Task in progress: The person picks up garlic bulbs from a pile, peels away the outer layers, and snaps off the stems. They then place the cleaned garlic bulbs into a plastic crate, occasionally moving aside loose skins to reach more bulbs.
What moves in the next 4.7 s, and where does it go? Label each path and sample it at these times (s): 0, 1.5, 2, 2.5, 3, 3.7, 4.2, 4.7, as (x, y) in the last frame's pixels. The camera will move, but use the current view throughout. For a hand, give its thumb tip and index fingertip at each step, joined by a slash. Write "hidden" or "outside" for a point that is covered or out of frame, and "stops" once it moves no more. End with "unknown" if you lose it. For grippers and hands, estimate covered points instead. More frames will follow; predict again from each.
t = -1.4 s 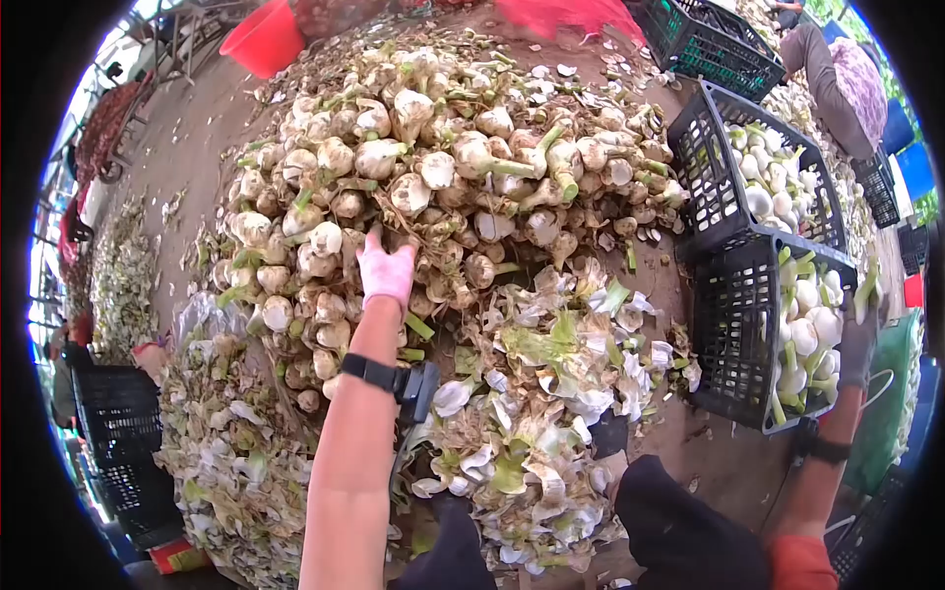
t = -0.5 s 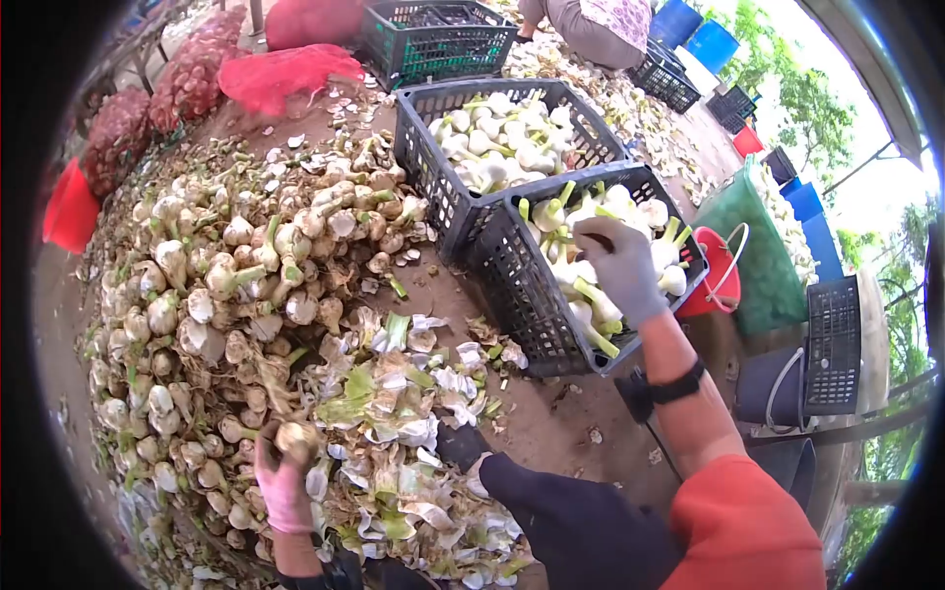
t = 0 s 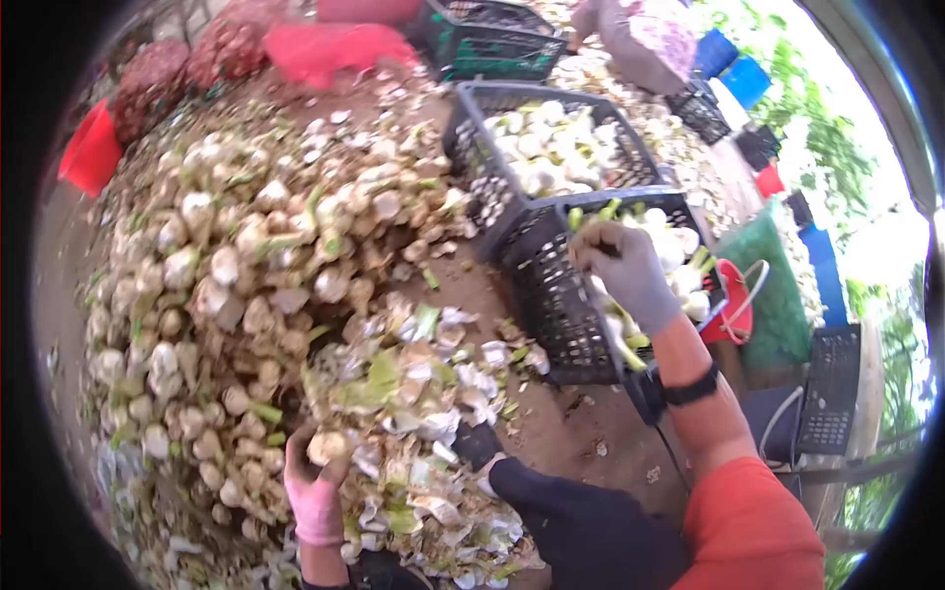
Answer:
garlic bulb with stem: (328, 447) (345, 436) (334, 432) (353, 451) (355, 456) (359, 461) (541, 121) hidden
garlic bulb with stem: hidden (205, 418) (205, 418) (205, 418) (205, 418) (205, 418) (186, 424) (314, 443)
left hand: (344, 453)/(319, 426) (351, 448)/(332, 420) (355, 453)/(322, 420) (360, 479)/(344, 429) (340, 466)/(357, 431) (341, 464)/(356, 438) (206, 436)/(178, 412) (346, 460)/(301, 425)
right hand: (580, 263)/(572, 251) (367, 414)/(357, 404) (386, 429)/(360, 415) (389, 404)/(366, 384) (388, 443)/(379, 437) (398, 440)/(358, 408) (548, 163)/(513, 150) (336, 419)/(337, 424)

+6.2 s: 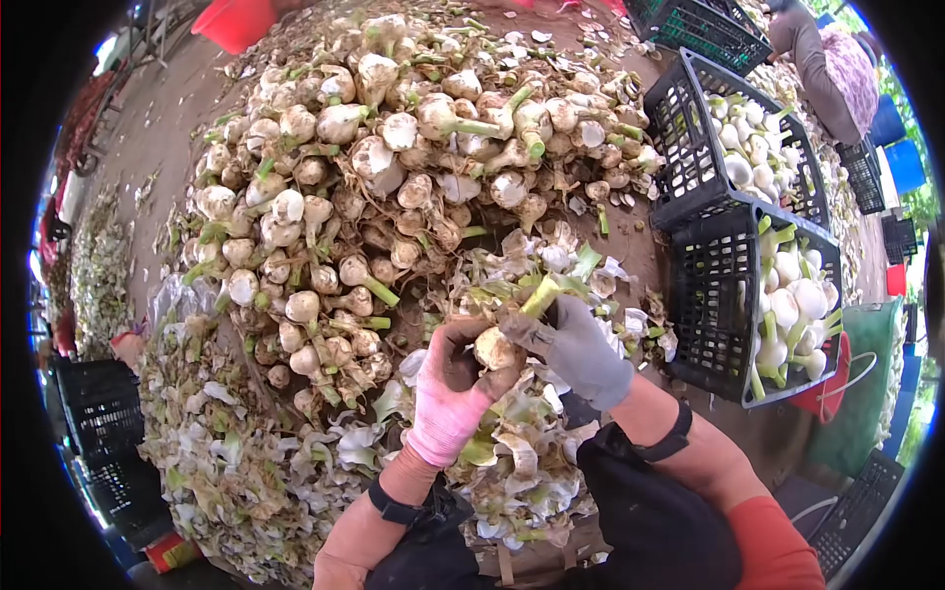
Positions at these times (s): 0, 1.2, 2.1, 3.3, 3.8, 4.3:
garlic bulb with stem: (496, 348) (484, 339) (485, 358) (484, 355) (438, 342) (467, 368)
left hand: (511, 368)/(483, 325) (507, 366)/(476, 313) (464, 361)/(491, 337) (506, 371)/(487, 338) (450, 343)/(439, 331) (487, 362)/(488, 364)
right hand: (504, 322)/(503, 319) (529, 337)/(519, 322) (515, 360)/(510, 338) (519, 397)/(517, 361) (538, 393)/(512, 342) (547, 314)/(543, 301)

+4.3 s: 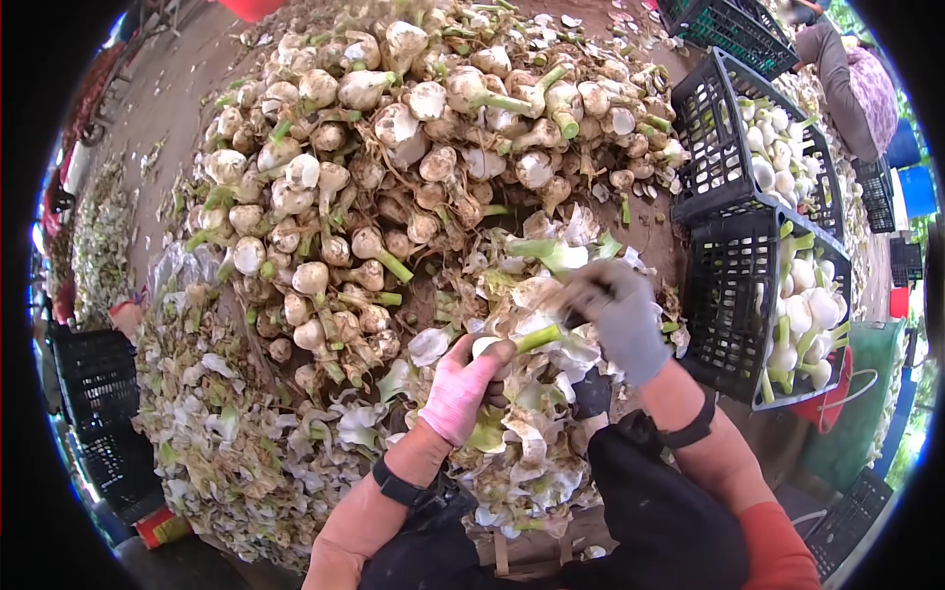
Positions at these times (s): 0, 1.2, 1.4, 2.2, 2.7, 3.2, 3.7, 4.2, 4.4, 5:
garlic bulb with long dry stem: hidden (475, 204) (485, 230) (515, 356) (493, 327) (491, 333) (488, 337) (522, 349) (518, 355) (514, 346)
left hand: (508, 346)/(507, 348) (477, 305)/(462, 281) (460, 289)/(444, 265) (513, 373)/(500, 341) (505, 355)/(478, 308) (511, 363)/(487, 315) (507, 347)/(495, 307) (507, 371)/(519, 331) (498, 375)/(511, 329) (500, 350)/(515, 324)
right hand: (573, 299)/(570, 286) (534, 290)/(519, 264) (536, 279)/(523, 258) (544, 304)/(522, 296) (508, 300)/(496, 293) (507, 311)/(506, 308) (524, 324)/(529, 312) (558, 285)/(550, 267) (577, 274)/(569, 263) (554, 342)/(547, 328)

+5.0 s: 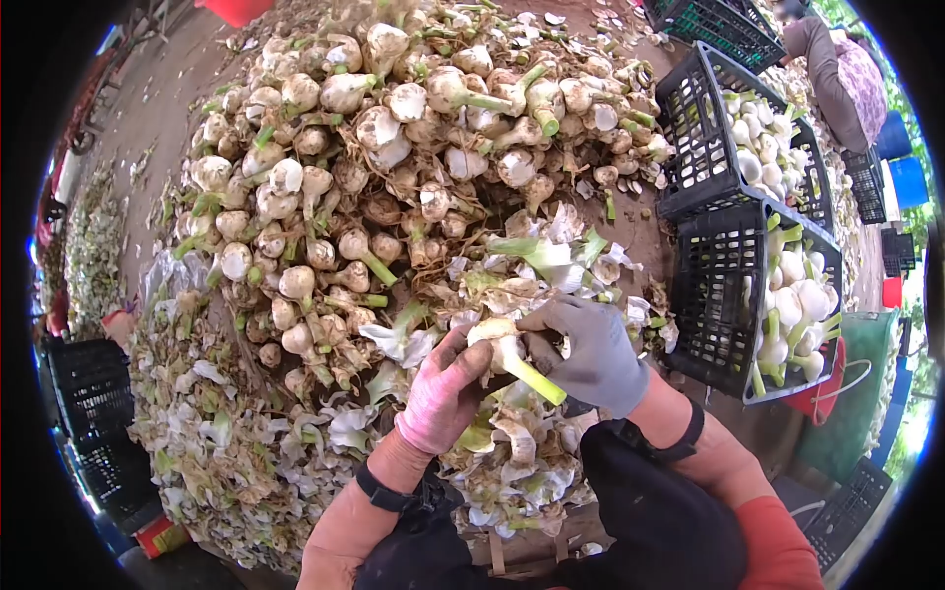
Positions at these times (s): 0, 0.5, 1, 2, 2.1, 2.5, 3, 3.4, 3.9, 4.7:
garlic bulb with long dry stem: (496, 345) (502, 370) (521, 329) hidden hidden hidden hidden hidden hidden hidden
garlic bulb with stem: (453, 224) (453, 224) (453, 224) (490, 311) (482, 319) (464, 329) (483, 339) (498, 324) (505, 349) (502, 348)
left hand: (481, 350)/(497, 323) (485, 382)/(510, 351) (510, 364)/(490, 312) (510, 341)/(479, 283) (507, 344)/(470, 290) (464, 346)/(452, 304) (474, 349)/(470, 313) (521, 349)/(480, 293) (490, 364)/(509, 327) (486, 349)/(507, 324)
right hand: (536, 341)/(529, 326) (538, 315)/(533, 310) (518, 357)/(499, 304) (497, 301)/(492, 276) (496, 296)/(494, 277) (500, 317)/(487, 290) (514, 321)/(508, 303) (545, 319)/(537, 291) (548, 303)/(538, 291) (539, 345)/(538, 330)

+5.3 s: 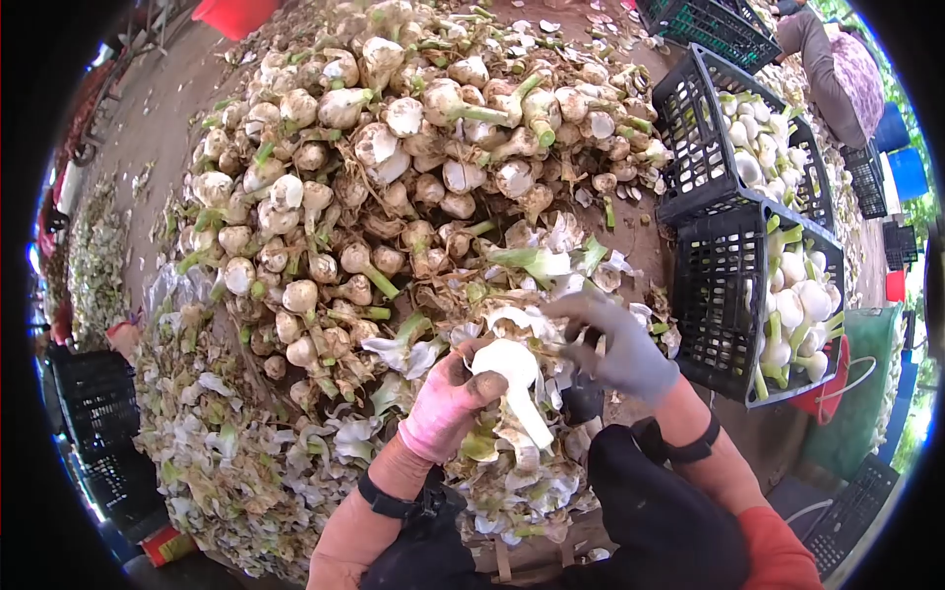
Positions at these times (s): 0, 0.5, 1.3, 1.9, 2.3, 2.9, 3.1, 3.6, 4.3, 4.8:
garlic bulb with stem: (505, 369) (782, 127) hidden hidden hidden hidden hidden hidden hidden hidden
garlic bulb with stem: (418, 236) (417, 236) (505, 350) (489, 341) (501, 351) (510, 362) (510, 361) (513, 360) hidden hidden
garlic bulb with green stem: (455, 239) (455, 239) (455, 239) (455, 239) (455, 239) (455, 239) (455, 239) (455, 239) (473, 248) (508, 325)
left hand: (503, 383)/(508, 347) (428, 286)/(419, 253) (506, 377)/(479, 317) (454, 333)/(494, 322) (518, 375)/(500, 326) (512, 388)/(515, 335) (505, 376)/(521, 337) (515, 374)/(506, 322) (479, 269)/(466, 231) (526, 354)/(492, 306)
right hand: (564, 360)/(546, 313) (769, 164)/(746, 135) (499, 331)/(507, 322) (525, 333)/(513, 319) (553, 318)/(542, 307) (545, 360)/(535, 342) (547, 362)/(539, 348) (560, 339)/(562, 289) (639, 233)/(626, 217) (522, 303)/(513, 281)

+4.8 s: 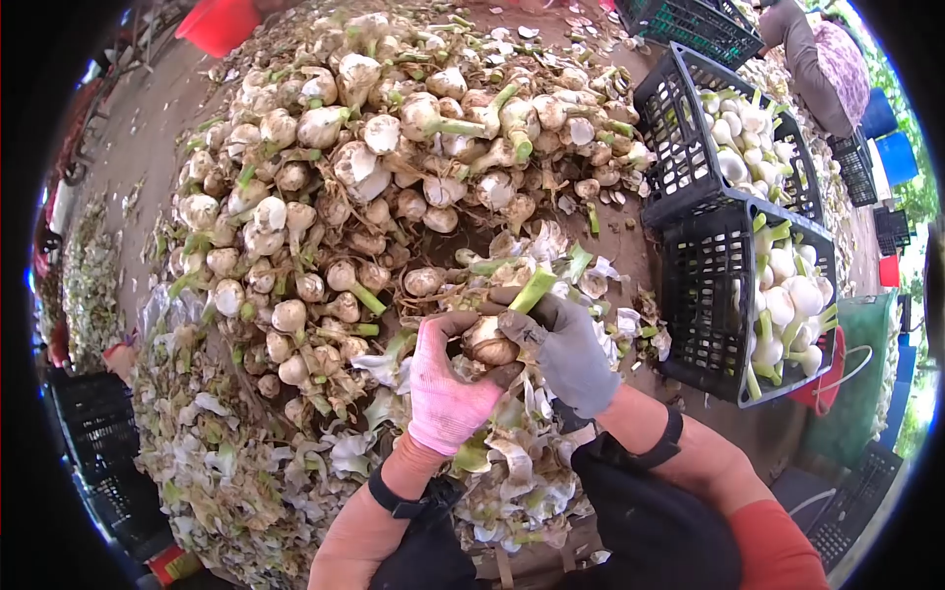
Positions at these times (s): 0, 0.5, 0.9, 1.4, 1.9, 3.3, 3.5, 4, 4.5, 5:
garlic bulb with green stem: (490, 341) (468, 344) (476, 337) (518, 366) (521, 390) hidden hidden hidden hidden hidden
garlic bulb with stem: (422, 282) (422, 282) (422, 282) (422, 282) (422, 282) (436, 282) (445, 298) (431, 333) (471, 336) (461, 336)
left hand: (509, 368)/(473, 322) (457, 343)/(473, 315) (496, 367)/(471, 322) (519, 403)/(510, 342) (494, 385)/(517, 351) (424, 301)/(432, 264) (441, 317)/(444, 278) (462, 356)/(421, 302) (493, 358)/(463, 302) (463, 344)/(457, 305)
right hand: (503, 318)/(494, 296) (528, 334)/(526, 303) (538, 338)/(522, 314) (560, 332)/(546, 300) (546, 327)/(537, 314) (565, 278)/(554, 271) (514, 329)/(504, 311) (475, 378)/(472, 366) (494, 314)/(488, 308) (518, 334)/(506, 310)

